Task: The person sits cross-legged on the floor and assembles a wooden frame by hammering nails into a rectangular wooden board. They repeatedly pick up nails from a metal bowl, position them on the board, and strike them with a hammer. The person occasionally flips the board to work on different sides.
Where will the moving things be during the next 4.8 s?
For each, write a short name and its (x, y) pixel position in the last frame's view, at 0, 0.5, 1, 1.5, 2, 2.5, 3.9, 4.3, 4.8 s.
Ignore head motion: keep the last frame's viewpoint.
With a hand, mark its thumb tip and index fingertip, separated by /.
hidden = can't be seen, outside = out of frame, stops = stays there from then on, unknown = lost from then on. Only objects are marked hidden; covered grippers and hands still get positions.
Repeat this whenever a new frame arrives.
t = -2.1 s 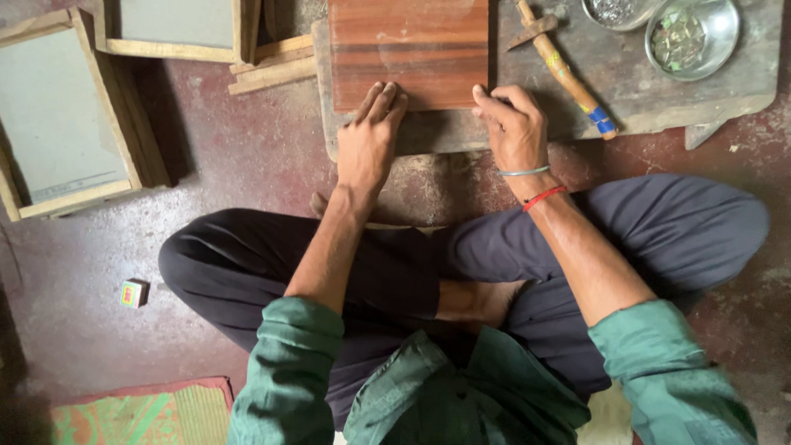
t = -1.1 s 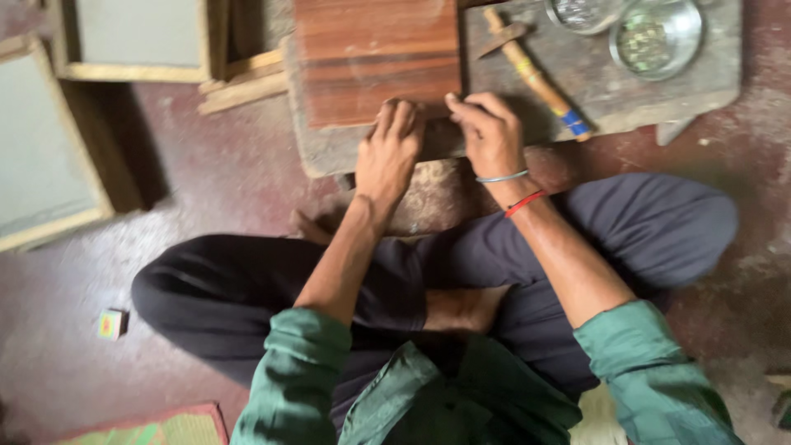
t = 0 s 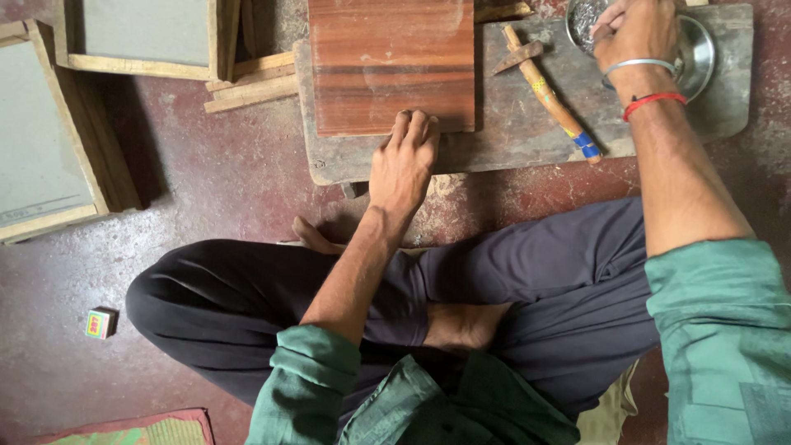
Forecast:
left hand: (415, 145)/(427, 121) (416, 143)/(429, 124) (414, 142)/(428, 122) (417, 141)/(428, 123) (416, 140)/(427, 122) (416, 141)/(428, 120) (428, 112)/(428, 112) (428, 114)/(442, 104) (443, 113)/(447, 99)
right hand: (606, 33)/(602, 37) (633, 30)/(626, 20) (611, 26)/(604, 32) (629, 15)/(628, 9) (639, 12)/(631, 15) (617, 55)/(613, 52) (463, 109)/(464, 84) (458, 107)/(465, 77) (458, 110)/(471, 76)

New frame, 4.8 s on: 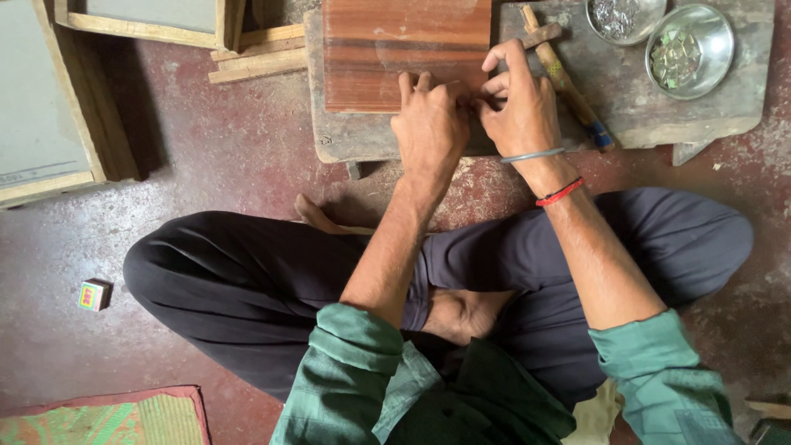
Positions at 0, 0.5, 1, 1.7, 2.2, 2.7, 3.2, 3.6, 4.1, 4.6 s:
hammer with wooden handle and blue tape: (560, 77) (560, 77) (560, 77) (557, 75) (513, 107) (504, 117) (515, 113) (513, 111) (516, 112) (513, 117)
left hand: (459, 102)/(464, 87) (466, 100)/(463, 89) (462, 98)/(464, 94) (449, 94)/(461, 101) (459, 98)/(463, 99) (462, 96)/(466, 97) (457, 99)/(463, 102) (455, 103)/(460, 104) (455, 101)/(459, 104) (440, 95)/(452, 100)
right hand: (475, 100)/(492, 64) (487, 101)/(494, 71) (490, 101)/(496, 72) (559, 77)/(563, 45) (512, 117)/(518, 82) (505, 130)/(509, 96) (512, 125)/(519, 90) stops

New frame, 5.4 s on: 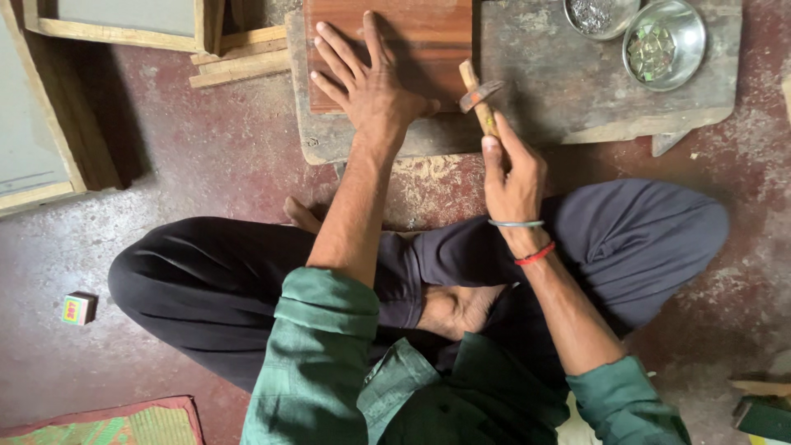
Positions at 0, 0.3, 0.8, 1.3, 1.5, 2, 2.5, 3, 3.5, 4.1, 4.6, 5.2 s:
hammer with wooden handle and blue tape: (489, 125) (493, 111) (464, 117) (446, 121) (476, 109) (527, 103) (482, 91) stops
left hand: (436, 104)/(358, 13) (436, 104)/(363, 13) (431, 105)/(363, 13) (424, 86)/(352, 1) (431, 99)/(358, 8) (439, 104)/(365, 12) (439, 99)/(362, 12) (442, 99)/(362, 15) (444, 97)/(364, 20) (444, 98)/(363, 20) (432, 99)/(440, 96) (447, 103)/(443, 100)
right hand: (490, 138)/(501, 111) (498, 130)/(512, 100) (480, 127)/(495, 96) (468, 132)/(474, 99) (502, 132)/(524, 98) (530, 111)/(547, 82) (460, 103)/(460, 91) (465, 88)/(466, 91) (456, 94)/(459, 95) (452, 99)/(455, 95) (459, 92)/(460, 84) (461, 98)/(472, 89)

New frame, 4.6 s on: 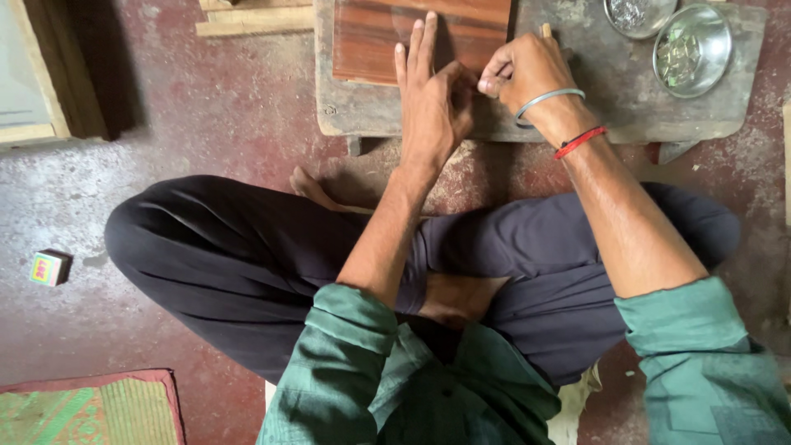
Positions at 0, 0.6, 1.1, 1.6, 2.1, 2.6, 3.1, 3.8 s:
hammer with wooden handle and blue tape: (549, 40) (549, 40) (549, 40) (549, 40) (549, 40) (559, 88) (548, 95) (551, 91)
left hand: (458, 90)/(467, 87) (473, 96)/(471, 92) (474, 99)/(472, 94) (477, 95)/(471, 97) (468, 96)/(469, 100) (472, 93)/(471, 100) stops
right hand: (485, 86)/(487, 78) (485, 93)/(496, 85) (484, 91)/(495, 83) (484, 93)/(494, 86) (549, 83)/(578, 62) (533, 115)/(538, 81) (524, 116)/(522, 86) (525, 108)/(525, 78)

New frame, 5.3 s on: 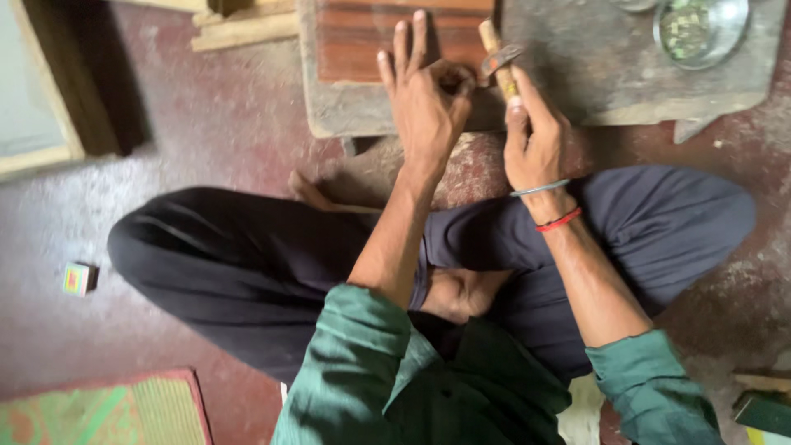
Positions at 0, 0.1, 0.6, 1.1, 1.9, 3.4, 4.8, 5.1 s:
hammer with wooden handle and blue tape: (509, 89) (518, 86) (505, 99) (501, 94) (538, 95) (526, 104) (565, 91) (570, 76)
left hand: (464, 82)/(468, 78) (460, 92)/(454, 69) (415, 92)/(443, 60) (413, 88)/(445, 61) (414, 92)/(444, 63) (417, 93)/(444, 65) (364, 96)/(358, 78) (435, 118)/(435, 103)
right hand: (517, 104)/(518, 70) (517, 100)/(520, 76) (505, 103)/(509, 84) (502, 105)/(501, 85) (522, 113)/(525, 97) (517, 114)/(522, 91) (561, 108)/(584, 80) (542, 103)/(548, 85)

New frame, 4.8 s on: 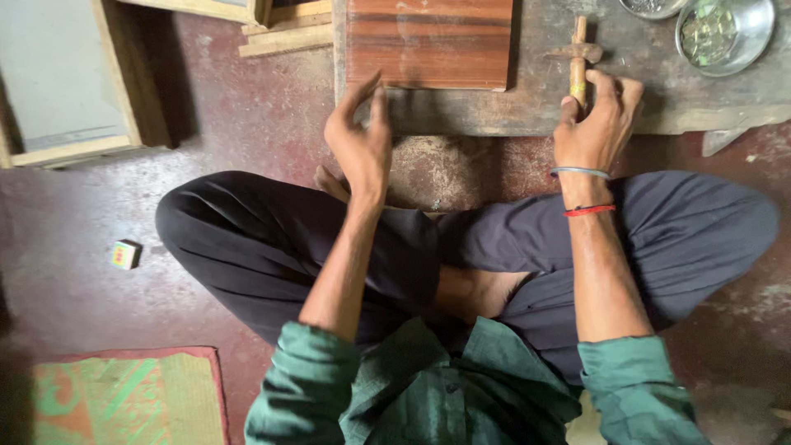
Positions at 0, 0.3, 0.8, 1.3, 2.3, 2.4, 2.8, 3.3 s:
reddish-brown wooden board: (429, 27) (429, 27) (429, 27) (429, 27) (447, 37) (448, 38) (445, 41) (446, 49)
left hand: (381, 90)/(377, 73) (447, 110)/(449, 98) (440, 86)/(443, 85) (356, 80)/(341, 69) (390, 96)/(366, 91) stops
right hand: (571, 103)/(592, 74) (549, 96)/(554, 77) (530, 103)/(534, 80) (524, 77)/(528, 63) (507, 75)/(538, 59) (509, 75)/(541, 59) (498, 87)/(528, 50) (418, 112)/(407, 99)

